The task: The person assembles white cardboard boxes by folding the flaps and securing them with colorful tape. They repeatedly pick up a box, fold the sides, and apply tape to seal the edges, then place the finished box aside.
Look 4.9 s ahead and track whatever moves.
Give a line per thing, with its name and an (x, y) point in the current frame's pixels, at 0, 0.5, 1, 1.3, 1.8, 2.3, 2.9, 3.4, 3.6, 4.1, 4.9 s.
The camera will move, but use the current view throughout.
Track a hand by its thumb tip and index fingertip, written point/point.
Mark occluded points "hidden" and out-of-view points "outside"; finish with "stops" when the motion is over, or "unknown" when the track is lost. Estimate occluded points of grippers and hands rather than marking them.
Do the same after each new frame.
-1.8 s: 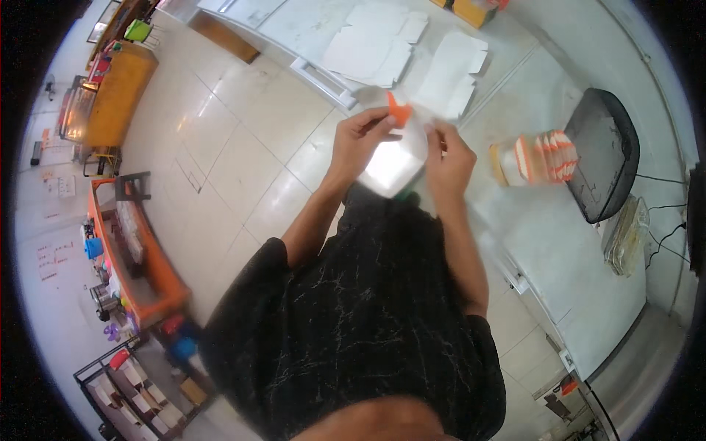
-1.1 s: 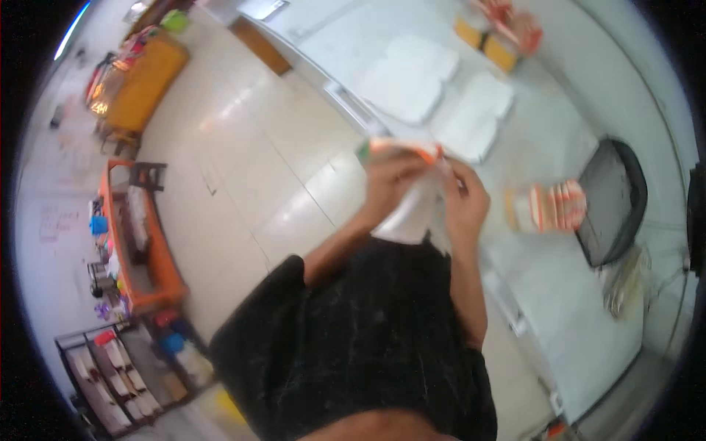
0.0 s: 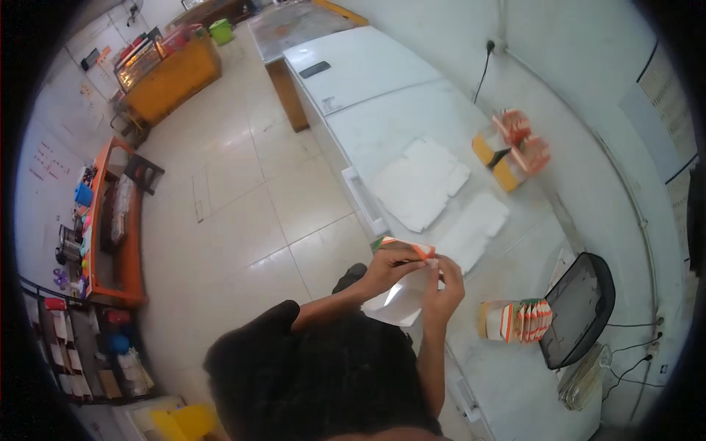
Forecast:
white cardboard food box with orange, yellow and green flaps: (402, 281) (368, 230) (328, 188) (329, 189) (328, 195) (322, 195) (323, 191) (336, 166) (348, 176) (367, 171) (358, 147)
left hand: (421, 265)/(425, 258) (384, 219)/(386, 211) (346, 185)/(348, 177) (346, 188)/(348, 178) (344, 189)/(346, 182) (336, 192)/(339, 187) (341, 188)/(346, 177) (343, 192)/(346, 189) (343, 211)/(346, 206) (349, 208)/(344, 206) (349, 189)/(352, 187)
right hand: (435, 264)/(435, 257) (393, 214)/(393, 208) (348, 177)/(350, 171) (347, 177)/(350, 174) (348, 182)/(349, 180) (345, 190)/(345, 185) (345, 185)/(344, 179) (385, 186)/(375, 183) (393, 183)/(377, 183) (382, 196)/(374, 198) (364, 185)/(368, 182)

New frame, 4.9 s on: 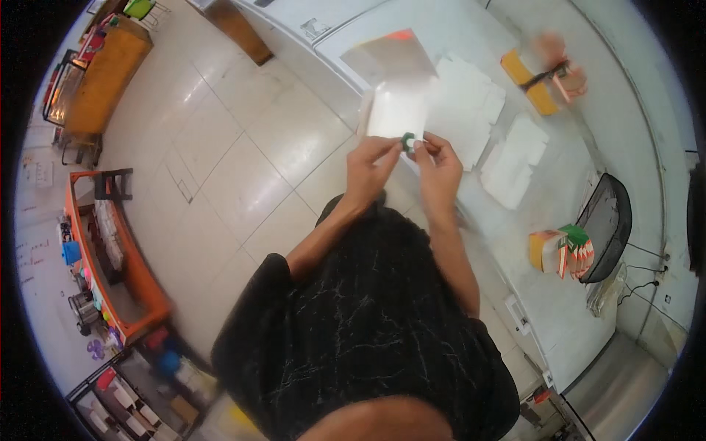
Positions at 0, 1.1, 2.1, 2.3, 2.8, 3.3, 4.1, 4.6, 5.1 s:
white cardboard food box with orange, yellow and green flaps: (395, 90) (379, 89) (418, 121) (406, 132) (400, 137) (397, 156) (395, 165) (406, 164) (393, 176)
left hand: (397, 148)/(398, 143) (397, 155)/(400, 135) (381, 154)/(383, 137) (410, 169)/(415, 150) (416, 171)/(419, 158) (410, 158)/(412, 154) (405, 159)/(410, 154) (416, 174)/(417, 169) (406, 140)/(407, 134)
right hand: (418, 144)/(419, 136) (406, 146)/(411, 144) (448, 136)/(448, 142) (436, 145)/(444, 150) (436, 149)/(437, 153) (425, 153)/(427, 152) (413, 164)/(415, 158) (420, 147)/(426, 132) (425, 145)/(425, 135)

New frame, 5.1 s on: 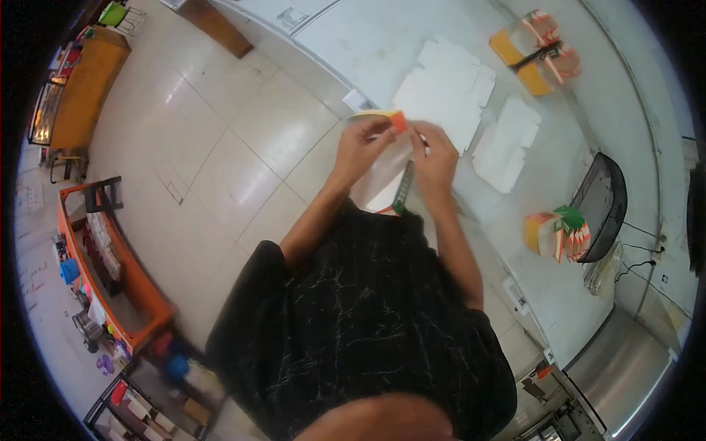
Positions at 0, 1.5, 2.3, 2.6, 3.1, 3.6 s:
white cardboard food box with orange, yellow and green flaps: (383, 165) (391, 146) (448, 172) (464, 215) (469, 258) (498, 276)
left hand: (394, 128)/(394, 121) (403, 144)/(404, 131) (432, 204)/(431, 208) (449, 226)/(439, 231) (471, 205)/(464, 207) (518, 232)/(504, 236)
right hand: (414, 132)/(413, 122) (410, 145)/(413, 134) (486, 173)/(465, 158) (501, 186)/(487, 172) (494, 225)/(489, 228) (528, 249)/(520, 245)

